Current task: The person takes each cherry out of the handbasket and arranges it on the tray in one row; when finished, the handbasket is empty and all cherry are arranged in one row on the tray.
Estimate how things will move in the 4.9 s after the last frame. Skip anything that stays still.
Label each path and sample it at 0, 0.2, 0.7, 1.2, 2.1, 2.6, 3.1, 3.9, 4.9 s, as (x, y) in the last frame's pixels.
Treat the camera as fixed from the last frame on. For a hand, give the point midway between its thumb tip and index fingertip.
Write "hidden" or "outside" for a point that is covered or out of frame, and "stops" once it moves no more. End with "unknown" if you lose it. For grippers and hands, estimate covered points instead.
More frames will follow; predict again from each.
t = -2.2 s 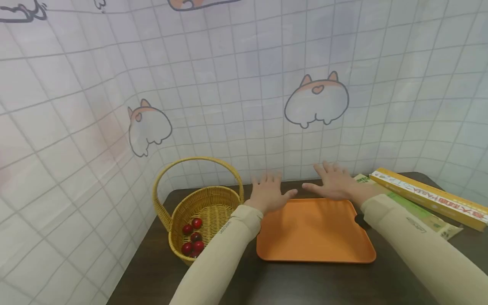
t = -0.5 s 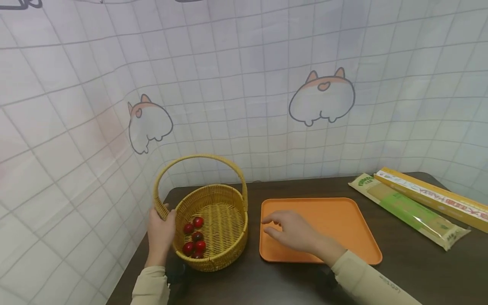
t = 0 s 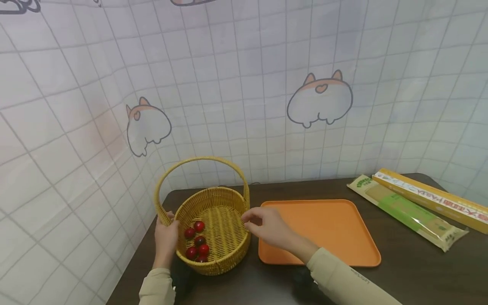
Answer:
red cherry: (204, 249) (204, 249) (204, 249) (204, 249) (207, 252) (210, 243) (222, 222) (248, 215) (269, 220)
right hand: (243, 220) (230, 223) (213, 232) (210, 244) (207, 251) (209, 241) (218, 222) (242, 214) (265, 216)

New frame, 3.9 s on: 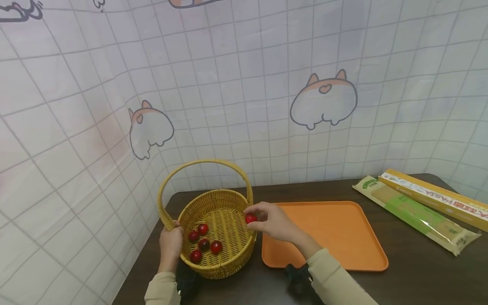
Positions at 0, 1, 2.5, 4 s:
red cherry: (251, 219) (273, 222) (268, 224) (269, 224)
right hand: (245, 217) (269, 219) (267, 215) (214, 233)

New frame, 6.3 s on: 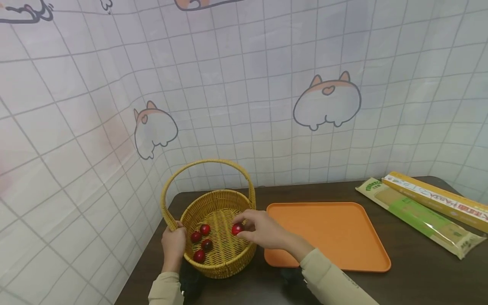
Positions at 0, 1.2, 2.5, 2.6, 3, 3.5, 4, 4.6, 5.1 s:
red cherry: (237, 229) (277, 213) (287, 223) stops
right hand: (235, 227) (274, 211) (283, 219) (283, 219) (281, 220) (282, 214) (262, 215) (238, 231) (218, 240)

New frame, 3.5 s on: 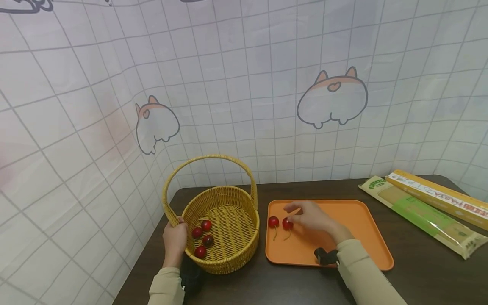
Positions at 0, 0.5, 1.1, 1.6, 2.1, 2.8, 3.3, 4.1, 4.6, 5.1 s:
dark red cherry: (208, 241) (208, 241) (208, 241) (208, 241) (208, 241) (210, 242) (212, 243) (217, 246) (222, 239) (237, 232)
right hand: (284, 211) (264, 212) (240, 228) (219, 237) (212, 240) (210, 241) (212, 242) (216, 245) (220, 237) (234, 231)

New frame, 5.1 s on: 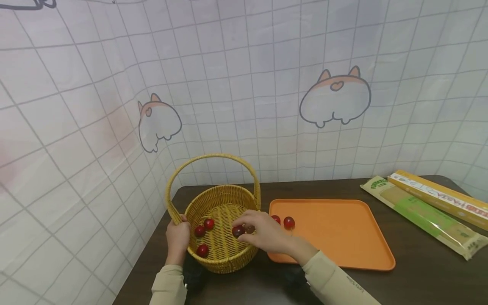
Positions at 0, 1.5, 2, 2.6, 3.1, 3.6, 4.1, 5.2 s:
dark red cherry: (238, 230) (297, 206) (306, 211) (306, 218) (304, 221) stops
right hand: (235, 230) (292, 205) (302, 209) (301, 217) (299, 219) (297, 220) (302, 213) (256, 218)

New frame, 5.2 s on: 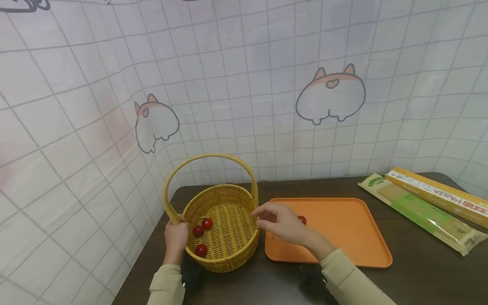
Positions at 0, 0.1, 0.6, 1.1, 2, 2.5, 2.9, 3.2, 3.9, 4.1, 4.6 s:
red cherry: (201, 250) (201, 250) (201, 250) (201, 250) (201, 250) (205, 254) (207, 255) (208, 255) (209, 253) (210, 254) (210, 250)
right hand: (254, 217) (250, 220) (232, 230) (216, 238) (202, 239) (205, 248) (206, 252) (208, 253) (208, 250) (210, 251) (209, 247)

